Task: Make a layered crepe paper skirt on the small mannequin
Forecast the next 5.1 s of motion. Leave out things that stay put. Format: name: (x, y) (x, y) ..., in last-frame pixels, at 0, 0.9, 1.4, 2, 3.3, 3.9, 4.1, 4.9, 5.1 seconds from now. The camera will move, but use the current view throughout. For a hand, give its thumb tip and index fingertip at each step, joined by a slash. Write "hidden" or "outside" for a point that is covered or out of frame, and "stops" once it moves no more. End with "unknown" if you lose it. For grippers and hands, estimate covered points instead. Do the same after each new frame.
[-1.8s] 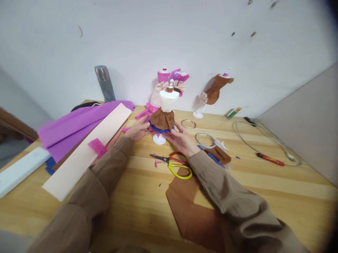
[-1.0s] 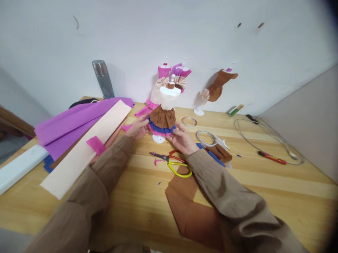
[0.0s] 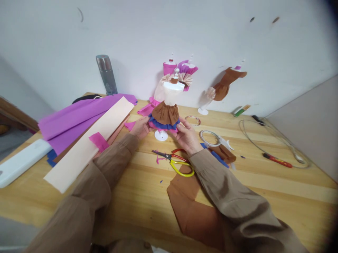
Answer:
scissors with yellow and red handles: (175, 160) (175, 160) (172, 160) (178, 173) (207, 163) (204, 161) (200, 163) (203, 159) (203, 160)
right hand: (174, 125)/(179, 118) (182, 126)/(182, 124) (179, 162)/(172, 153) (181, 175)/(173, 166) (205, 163)/(199, 157) (204, 161)/(197, 156) (200, 163)/(195, 157) (203, 160)/(201, 154) (204, 160)/(203, 153)

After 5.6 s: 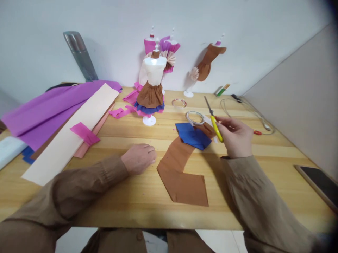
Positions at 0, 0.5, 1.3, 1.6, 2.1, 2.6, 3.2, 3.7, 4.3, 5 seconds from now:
scissors with yellow and red handles: (214, 122) (228, 132) (224, 139) stops
brown crepe paper strip: (176, 174) (176, 174) (176, 174) (176, 174) (178, 176) (157, 151) (153, 151) (147, 141) (148, 144) (148, 144)
blue crepe paper strip: (193, 136) (193, 136) (193, 136) (193, 136) (179, 133) (170, 140) (172, 145) (177, 144) (173, 143) (174, 143)
crumpled pink crepe paper scraps: (121, 112) (121, 112) (121, 112) (121, 112) (121, 112) (121, 112) (121, 112) (121, 112) (121, 112) (138, 134)
left hand: (155, 158)/(150, 161) (154, 147)/(154, 141) (162, 162)/(151, 155) (155, 149)/(154, 148) (162, 187)/(173, 163) (144, 144)/(150, 143) (147, 149)/(151, 149) (135, 138)/(143, 138) (129, 128)/(134, 129) (133, 135)/(130, 137)
right hand: (212, 122)/(212, 120) (229, 129)/(233, 129) (186, 141)/(184, 140) (170, 157)/(165, 152) (176, 141)/(172, 132) (175, 144)/(171, 135) (177, 140)/(175, 132) (185, 139)/(181, 132) (180, 142)/(176, 138) (181, 142)/(175, 137)

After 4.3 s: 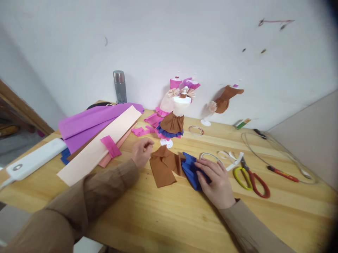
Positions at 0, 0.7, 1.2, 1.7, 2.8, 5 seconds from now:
brown crepe paper strip: (164, 164) (164, 164) (179, 167) (186, 175) stops
blue crepe paper strip: (191, 170) (193, 170) (195, 174) (204, 162) (171, 148) (168, 142)
crumpled pink crepe paper scraps: (142, 131) (158, 153) (169, 169) (171, 172) (149, 160) (149, 160)
left hand: (149, 146)/(153, 147) (155, 154)/(152, 155) (168, 168)/(163, 170) (176, 175)/(170, 174) (165, 142)/(161, 142) (159, 134)/(157, 135)
right hand: (199, 170)/(194, 165) (200, 170)/(194, 163) (196, 170)/(193, 164) (213, 155)/(212, 154) (186, 145)/(189, 149) unknown

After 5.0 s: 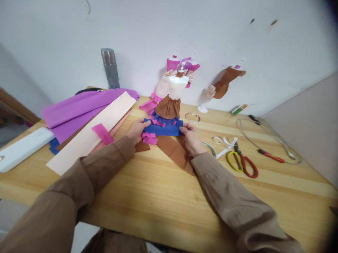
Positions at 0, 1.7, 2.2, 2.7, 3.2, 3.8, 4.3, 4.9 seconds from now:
brown crepe paper strip: (172, 149) (166, 133) (165, 134) (170, 155) (136, 144) (123, 130) stops
blue crepe paper strip: (163, 129) (203, 138) (203, 138) (203, 138) (179, 159) (173, 169) (171, 175) (158, 168)
white double-sided tape roll: (209, 150) hidden hidden hidden (169, 148) (164, 148) (166, 150) (171, 147)
left hand: (154, 121)/(152, 122) (148, 122)/(145, 122) (147, 124)/(140, 125) (147, 147)/(145, 143) (139, 126)/(133, 125) (153, 147)/(154, 147) (155, 155)/(157, 159) (137, 140)/(141, 145)

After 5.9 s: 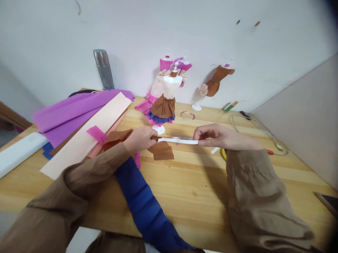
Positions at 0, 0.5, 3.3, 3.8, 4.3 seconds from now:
brown crepe paper strip: (127, 138) (137, 140) hidden (187, 182) (185, 177)
blue crepe paper strip: (145, 207) (145, 207) (145, 207) (121, 156) (124, 140)
crumpled pink crepe paper scraps: (137, 160) (137, 160) (137, 160) (116, 133) (112, 131)
left hand: (155, 140)/(154, 144) (134, 123)/(135, 128) (161, 164)/(160, 150) (126, 147)/(139, 146) (168, 152)/(173, 150)

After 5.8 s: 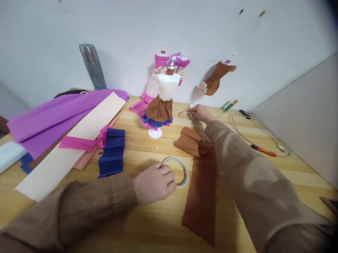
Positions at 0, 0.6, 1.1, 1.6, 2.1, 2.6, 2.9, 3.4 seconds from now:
brown crepe paper strip: (202, 179) (202, 179) (202, 179) (202, 179) (202, 179) (202, 192) (194, 193) (185, 182)
white double-sided tape roll: (175, 172) (175, 172) (175, 172) (175, 172) (175, 171) (170, 168) (168, 162) (168, 165)
thin patterned tape ring: hidden (185, 115) (183, 117) (184, 122) (185, 127) (188, 129) stops
left hand: (173, 184)/(168, 185) (173, 183)/(167, 185) (173, 183)/(167, 185) (173, 183)/(168, 184) (172, 184)/(167, 183) (171, 181)/(166, 182) (168, 172)/(163, 175) (179, 192)/(170, 192)

